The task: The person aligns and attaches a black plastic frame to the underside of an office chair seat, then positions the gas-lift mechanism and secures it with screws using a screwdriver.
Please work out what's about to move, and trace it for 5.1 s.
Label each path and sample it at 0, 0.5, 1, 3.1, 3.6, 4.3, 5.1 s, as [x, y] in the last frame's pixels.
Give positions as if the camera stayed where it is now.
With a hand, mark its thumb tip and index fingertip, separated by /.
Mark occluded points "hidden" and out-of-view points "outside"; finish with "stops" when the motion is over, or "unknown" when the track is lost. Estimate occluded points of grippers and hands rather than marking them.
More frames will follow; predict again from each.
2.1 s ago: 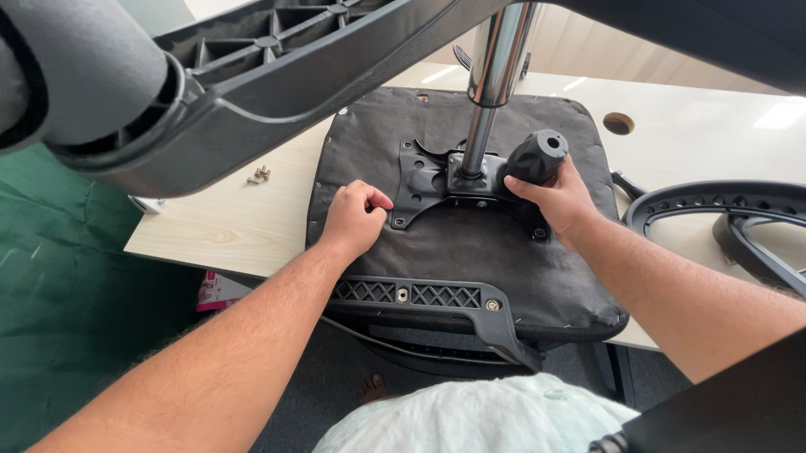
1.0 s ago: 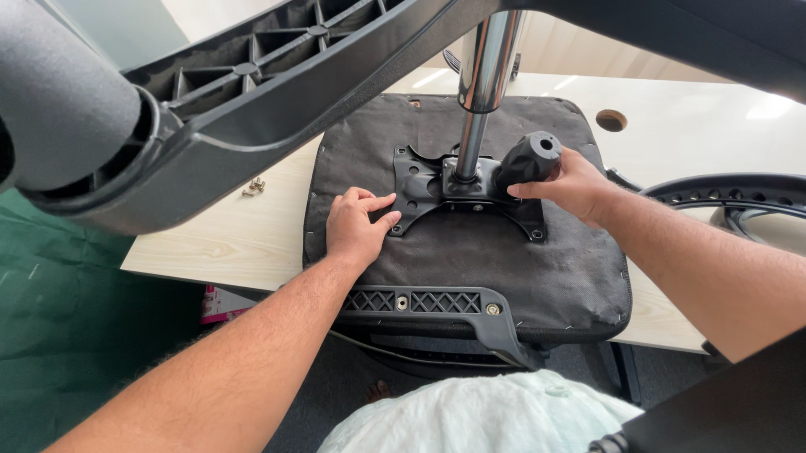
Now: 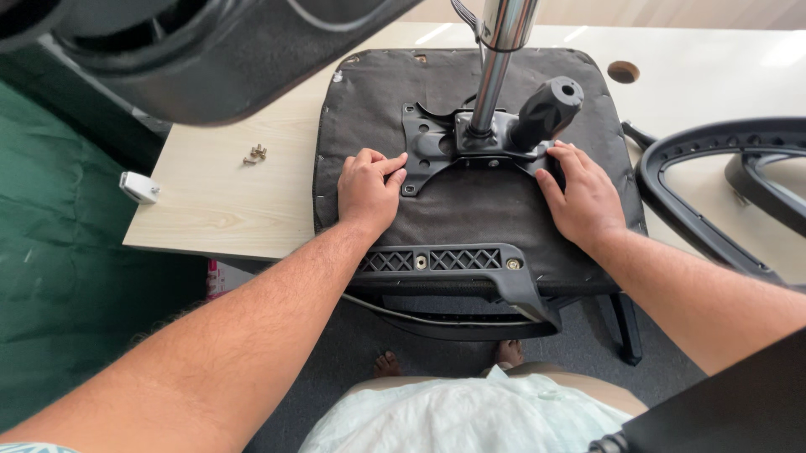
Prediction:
black-handled screwdriver: hidden hidden hidden hidden hidden [778, 177] [555, 182]

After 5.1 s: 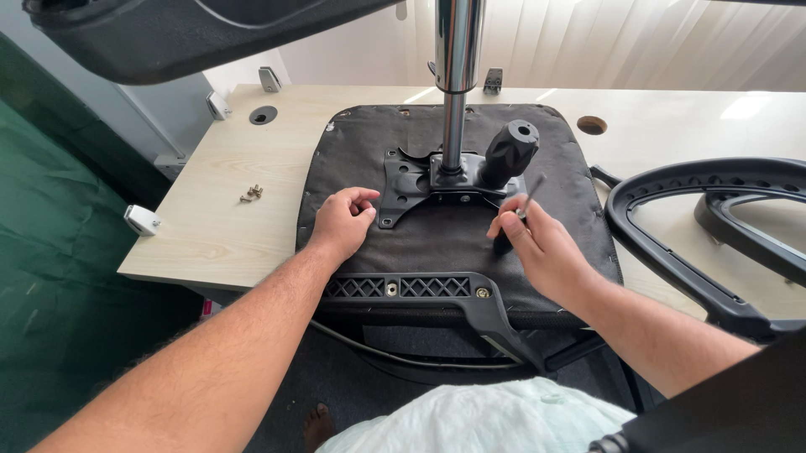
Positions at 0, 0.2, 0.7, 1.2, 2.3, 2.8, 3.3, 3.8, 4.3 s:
black-handled screwdriver: [518, 216] [529, 187] [518, 232] [525, 237] stops
left hand: [370, 211]/[376, 197] [372, 211]/[378, 194] [379, 226]/[379, 201] [263, 200]/[255, 192] [288, 191]/[280, 187] [383, 212]/[384, 203] [387, 216]/[385, 209] stops
right hand: [503, 212]/[500, 222] [508, 196]/[517, 211] [516, 256]/[508, 242] [513, 261]/[512, 238] [518, 264]/[515, 236] stops

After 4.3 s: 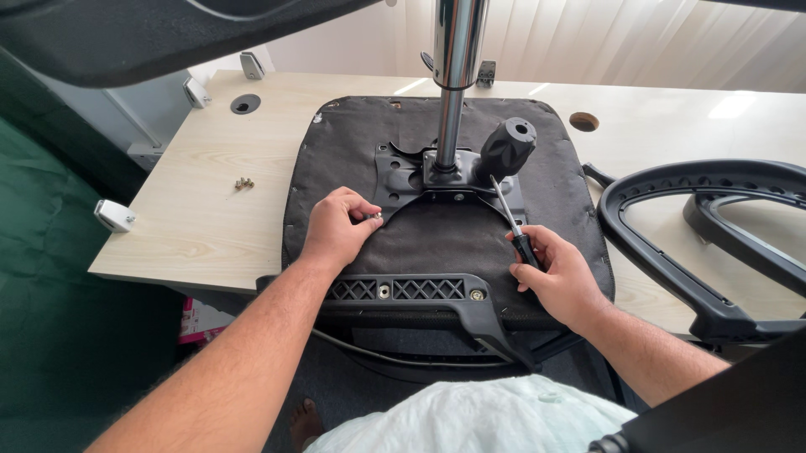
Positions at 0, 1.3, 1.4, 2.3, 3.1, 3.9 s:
black-handled screwdriver: [519, 237] [413, 166] [405, 166] [382, 166] [372, 160] [374, 163]
right hand: [513, 270]/[508, 242] [405, 143]/[430, 128] [398, 144]/[422, 129] [355, 133]/[374, 121] [370, 142]/[357, 120] [358, 163]/[373, 112]

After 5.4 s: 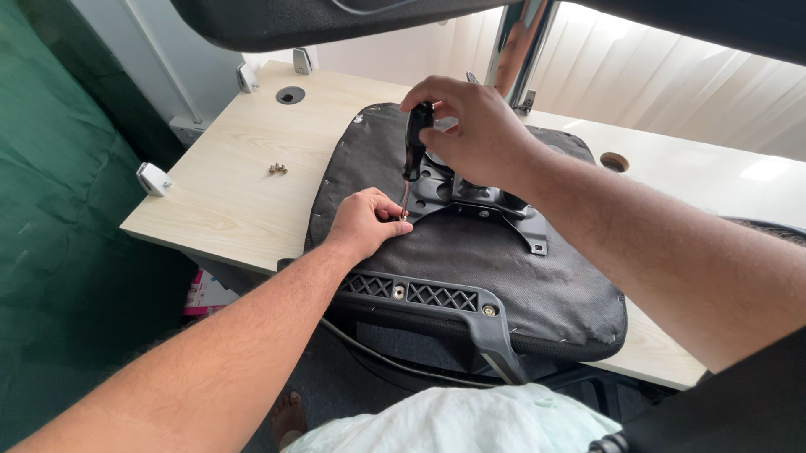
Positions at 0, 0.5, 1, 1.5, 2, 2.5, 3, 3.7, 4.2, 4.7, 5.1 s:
left hand: [409, 229]/[403, 218] [411, 222]/[403, 215] [410, 206]/[415, 204] [409, 207]/[413, 204] [406, 215]/[412, 207] [406, 222]/[410, 207] [411, 233]/[400, 217] [371, 196]/[381, 184] [374, 194]/[382, 186] [382, 215]/[393, 196] [407, 232]/[399, 218]
right hand: [416, 136]/[407, 105] [415, 129]/[407, 107] [383, 132]/[379, 103] [389, 131]/[388, 98] [382, 138]/[397, 114] [404, 137]/[399, 113] [393, 150]/[400, 130] [396, 147]/[403, 123] [417, 158]/[438, 150] [432, 168]/[421, 154] [419, 157]/[418, 149]

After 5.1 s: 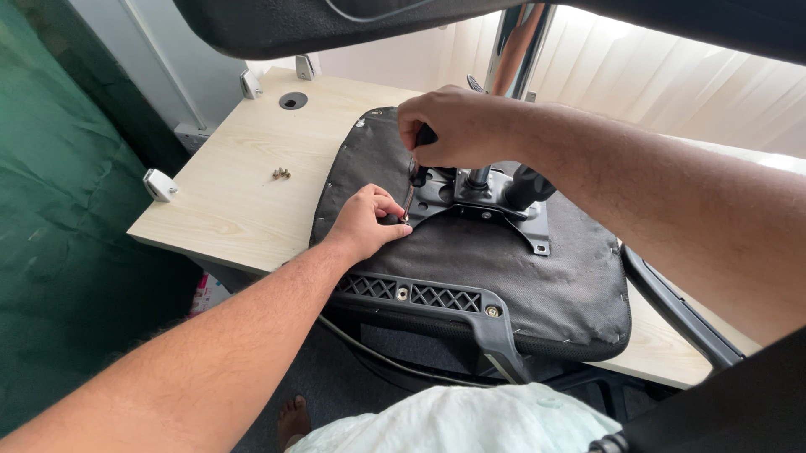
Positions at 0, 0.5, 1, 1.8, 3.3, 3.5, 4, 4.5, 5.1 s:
black-handled screwdriver: [418, 172] [412, 172] [412, 168] [403, 166] [416, 165] [417, 171] [406, 172] stops
right hand: [420, 159]/[420, 151] [419, 161]/[415, 151] [384, 150]/[418, 139] [382, 155]/[410, 134] [378, 134]/[447, 137] [384, 157]/[402, 132] [402, 163]/[412, 147] [390, 157]/[420, 142] [379, 171]/[388, 151]

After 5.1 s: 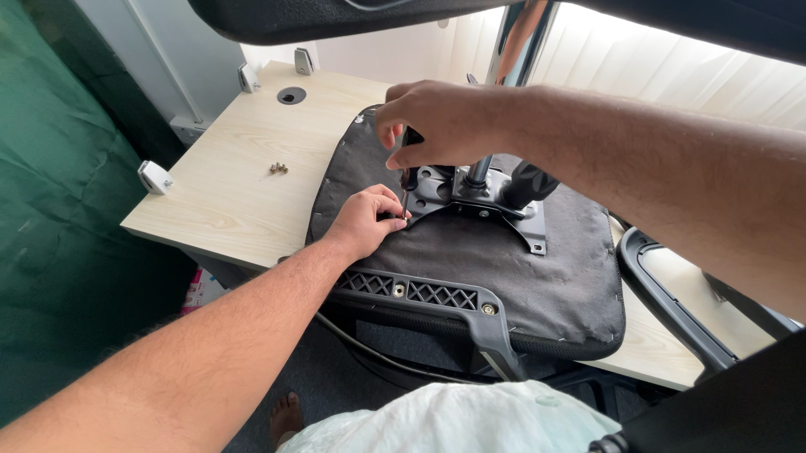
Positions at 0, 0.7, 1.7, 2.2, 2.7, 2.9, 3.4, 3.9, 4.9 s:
left hand: [405, 224]/[406, 220] [381, 215]/[395, 191] [423, 184]/[413, 166] [419, 176]/[428, 158] [417, 179]/[412, 166] [420, 186]/[415, 170] [414, 183]/[412, 171] [418, 184]/[411, 169] [421, 183]/[409, 163]
right hand: [385, 169]/[394, 149] [392, 158]/[435, 143] [384, 145]/[447, 143] [417, 152]/[403, 128] [411, 158]/[396, 133] [418, 152]/[403, 134] [416, 161]/[396, 134] [417, 163]/[404, 133] [414, 159]/[411, 136]

